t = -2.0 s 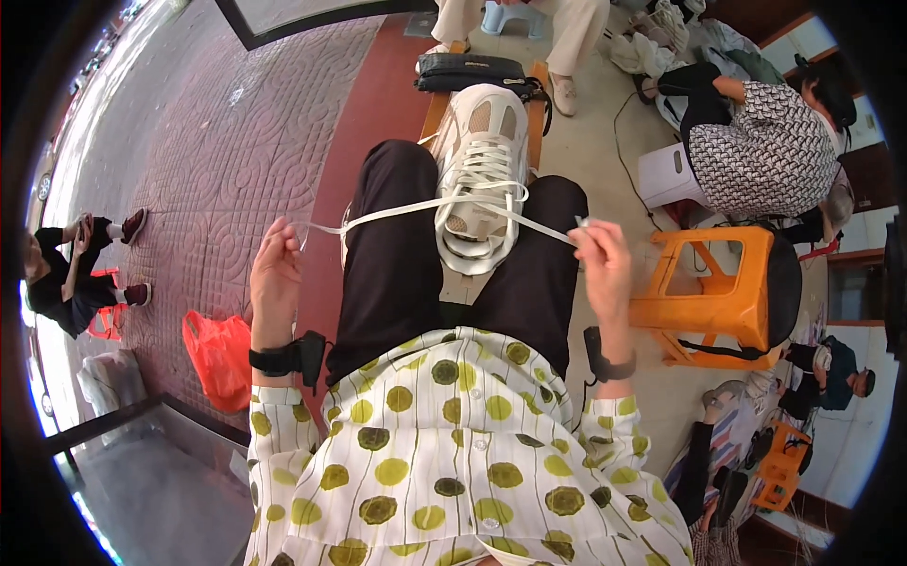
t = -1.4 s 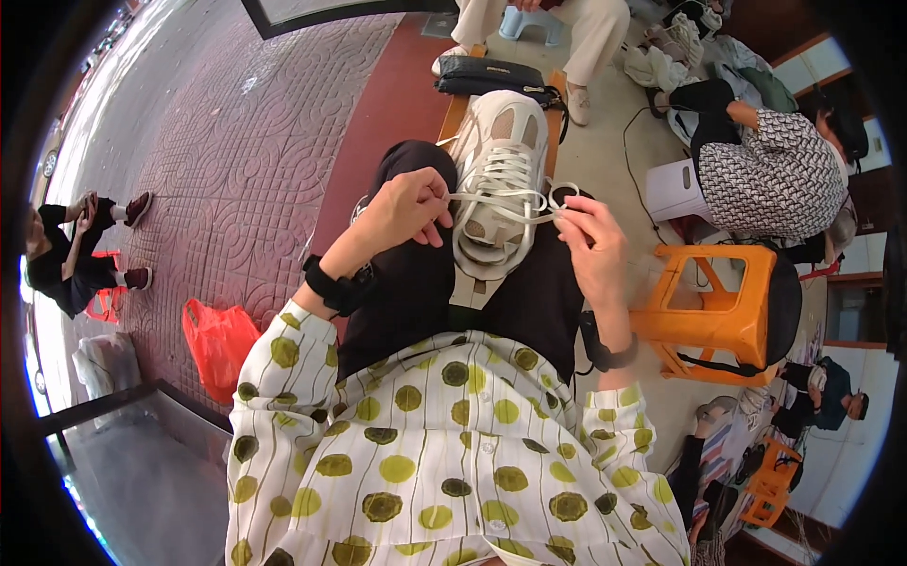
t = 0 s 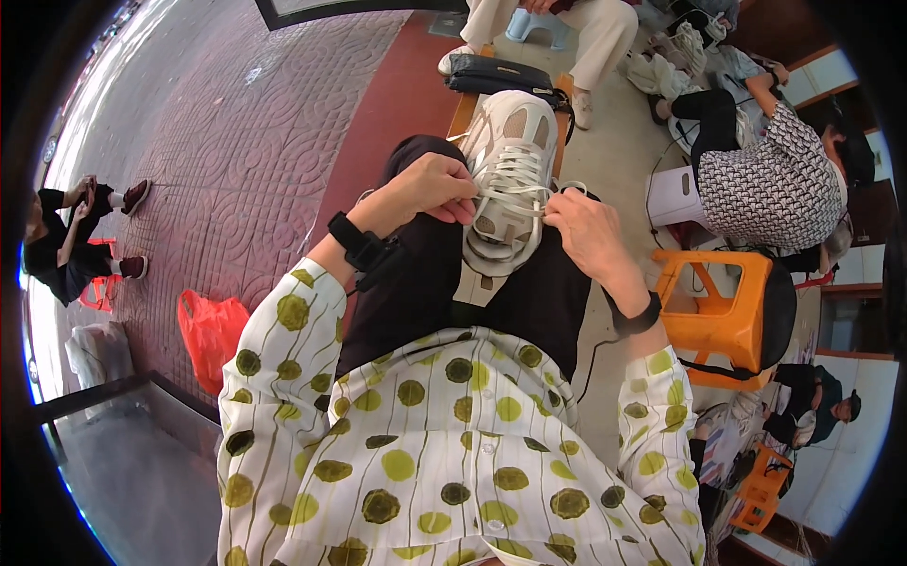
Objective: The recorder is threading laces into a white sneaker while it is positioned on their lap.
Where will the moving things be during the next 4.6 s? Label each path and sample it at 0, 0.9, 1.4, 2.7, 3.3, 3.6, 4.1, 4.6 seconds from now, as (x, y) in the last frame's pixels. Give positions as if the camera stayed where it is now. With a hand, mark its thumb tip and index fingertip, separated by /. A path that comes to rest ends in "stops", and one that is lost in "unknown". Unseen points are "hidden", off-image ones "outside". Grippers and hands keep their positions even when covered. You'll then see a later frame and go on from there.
white and beige sneaker: (509, 180) (514, 180) (515, 174) (512, 169) (508, 168) (513, 170) (515, 162) (519, 169)
left hand: (476, 186)/(473, 196) (478, 201)/(468, 201) (469, 193)/(466, 189) (471, 220)/(485, 202) (479, 209)/(482, 203) (484, 264)/(489, 259) (522, 330)/(527, 322) (476, 186)/(496, 174)
right hand: (551, 215)/(558, 216) (550, 218)/(552, 212) (541, 211)/(546, 203) (536, 246)/(531, 219) (529, 232)/(527, 214) (527, 214)/(533, 208) (503, 301)/(513, 284) (505, 282)/(512, 278)

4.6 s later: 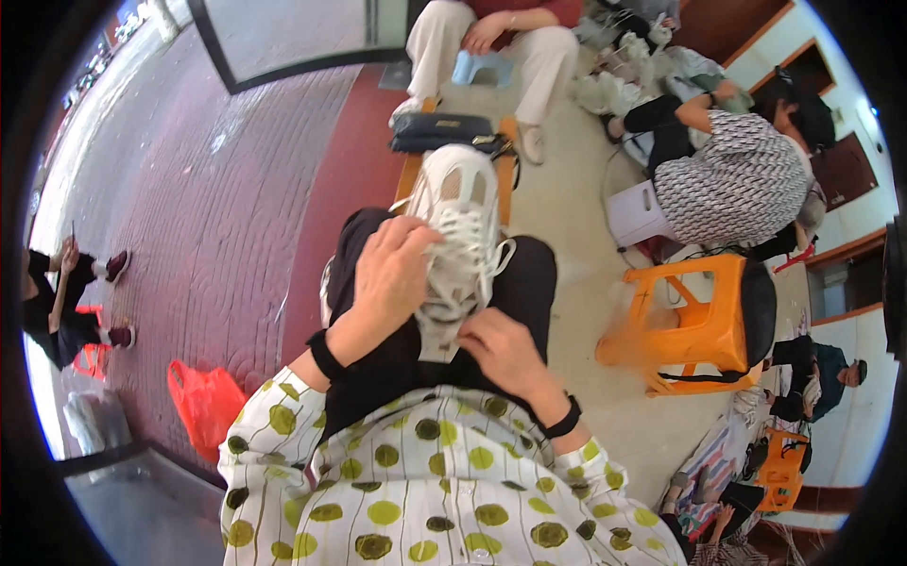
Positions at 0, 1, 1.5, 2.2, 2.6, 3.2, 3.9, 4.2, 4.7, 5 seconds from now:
white shoelace: (459, 243) (466, 256) (464, 260) (462, 258) (454, 249) (451, 253) (446, 261) stops
left hand: (418, 257)/(434, 243) (428, 261)/(429, 259) (431, 256)/(439, 264) (450, 277)/(442, 261) (480, 355)/(484, 334) (427, 358)/(436, 344) (452, 337)/(453, 318) (454, 314)/(465, 318) stops
right hand: (461, 342)/(468, 337) (479, 323)/(480, 319) (457, 361)/(464, 361) (443, 368)/(441, 361) (453, 375)/(452, 368) (488, 326)/(471, 320) (492, 287)/(487, 271) (503, 286)/(503, 277) stops

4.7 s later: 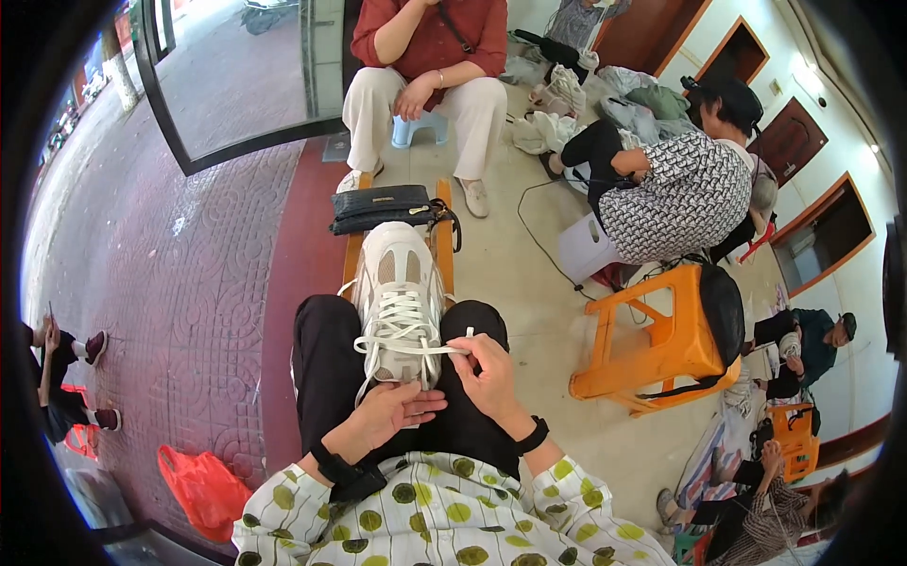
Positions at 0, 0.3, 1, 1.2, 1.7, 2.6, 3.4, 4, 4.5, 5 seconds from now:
white and beige sneaker: (398, 308) (400, 309) (400, 310) (400, 310) (399, 309) (400, 307) (398, 308) (386, 322) (397, 317) (397, 317)
left hand: (417, 383)/(430, 384) (414, 386)/(429, 390) (417, 392)/(426, 404) (418, 393)/(428, 404) (412, 399)/(422, 401) (423, 395)/(425, 381) (417, 386)/(428, 392) (425, 440)/(431, 451) (428, 479)/(430, 490) (450, 493)/(452, 504)

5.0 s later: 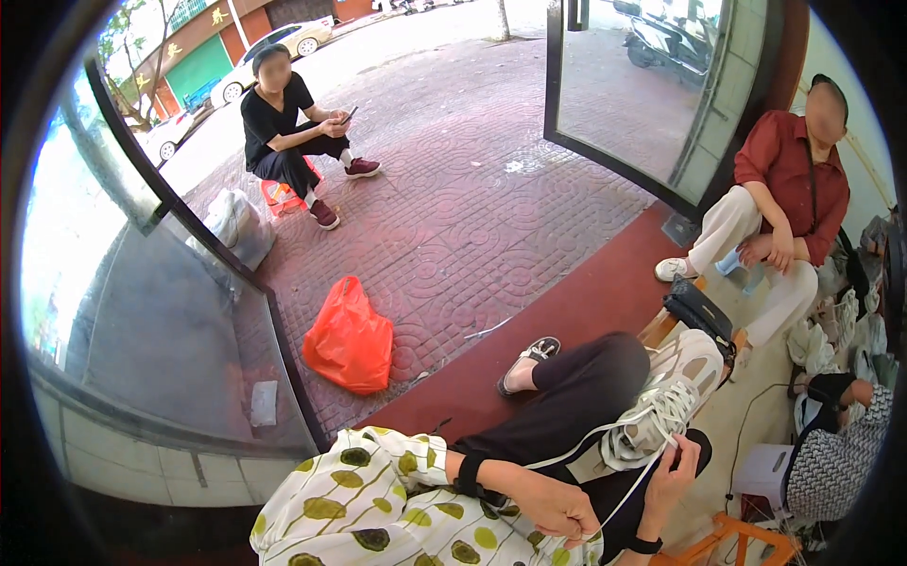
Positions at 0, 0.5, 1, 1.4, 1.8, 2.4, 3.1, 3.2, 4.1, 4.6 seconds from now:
white shoelace: (665, 416) (666, 415) (670, 413) (667, 414) (666, 413) (666, 418) (662, 412) (665, 413) (670, 422) (660, 441)
left hand: (572, 539)/(561, 546) (578, 540)/(564, 544) (591, 453)/(596, 452) (588, 416)/(596, 417) (588, 423)/(597, 422) (592, 425)/(598, 424) (584, 358)/(583, 350) (576, 345)/(572, 336) (562, 403)/(570, 358) (532, 398)/(534, 384)
right hand: (674, 445)/(677, 439) (675, 447)/(679, 440) (684, 447)/(692, 437) (679, 443)/(690, 435) (674, 445)/(692, 434) (671, 444)/(691, 433) (668, 446)/(688, 435) (667, 449)/(687, 437) (672, 448)/(686, 442) (669, 470)/(676, 460)

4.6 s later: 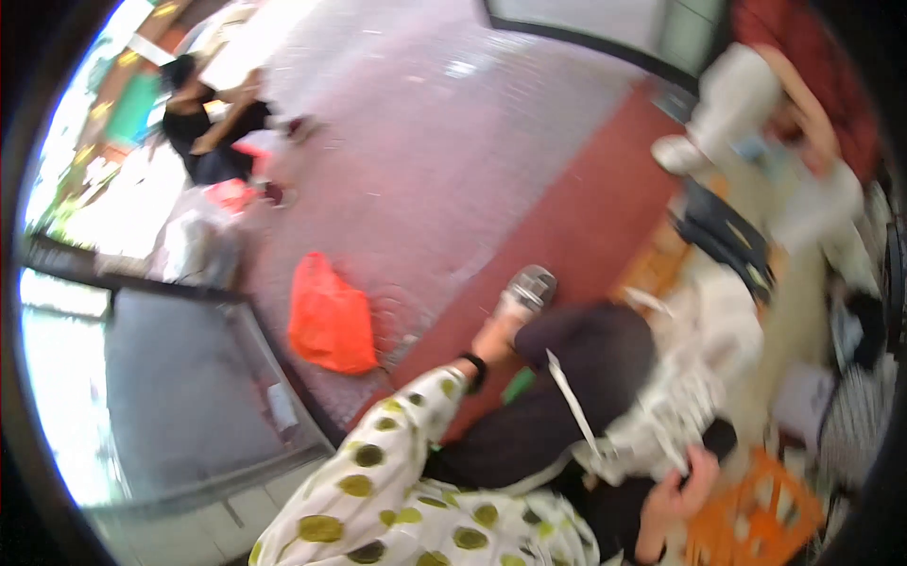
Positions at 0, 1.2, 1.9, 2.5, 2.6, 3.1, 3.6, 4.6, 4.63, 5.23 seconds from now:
white shoelace: (672, 422) (663, 395) (672, 383) (670, 397) (667, 386) (672, 391) (666, 414) (666, 420) (668, 426) (653, 410)
white and beige sneaker: (680, 389) (680, 389) (680, 389) (680, 389) (680, 389) (674, 386) (676, 405) stops
left hand: (524, 341)/(525, 322) (618, 380)/(616, 376) (638, 379)/(636, 368) (605, 365)/(612, 361) (573, 361)/(582, 354) (636, 377)/(618, 366) (533, 475)/(524, 481) (566, 384)/(573, 383) (550, 389)/(557, 389) (639, 408)/(616, 393)
right hand: (679, 463)/(690, 449) (684, 437)/(691, 422) (689, 418)/(689, 423) (696, 445)/(687, 441) (687, 457)/(679, 451) (686, 439)/(677, 441) (688, 474)/(682, 460) (738, 485)/(757, 455) (740, 498)/(760, 469) (680, 434)/(677, 442)

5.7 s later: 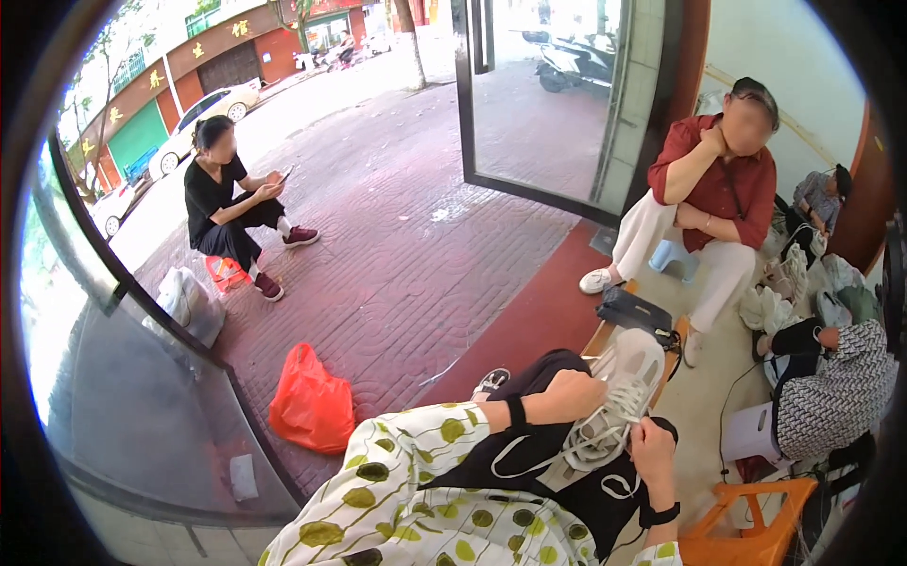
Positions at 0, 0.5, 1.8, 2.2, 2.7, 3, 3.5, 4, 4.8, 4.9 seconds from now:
left hand: (606, 394)/(591, 395) (604, 413)/(582, 409) (615, 392)/(607, 402) (602, 392)/(595, 400) (567, 357)/(563, 371) (558, 353)/(559, 360) (536, 352)/(535, 363) (510, 394)/(504, 408) (590, 385)/(583, 393) (583, 381)/(580, 389)
right hand: (639, 424)/(643, 435) (629, 428)/(632, 443) (631, 425)/(642, 424) (653, 426)/(652, 426) (729, 457)/(726, 473) (727, 469)/(727, 480) (735, 468)/(730, 475) (712, 450)/(708, 451) (643, 428)/(637, 439) (661, 431)/(653, 440)

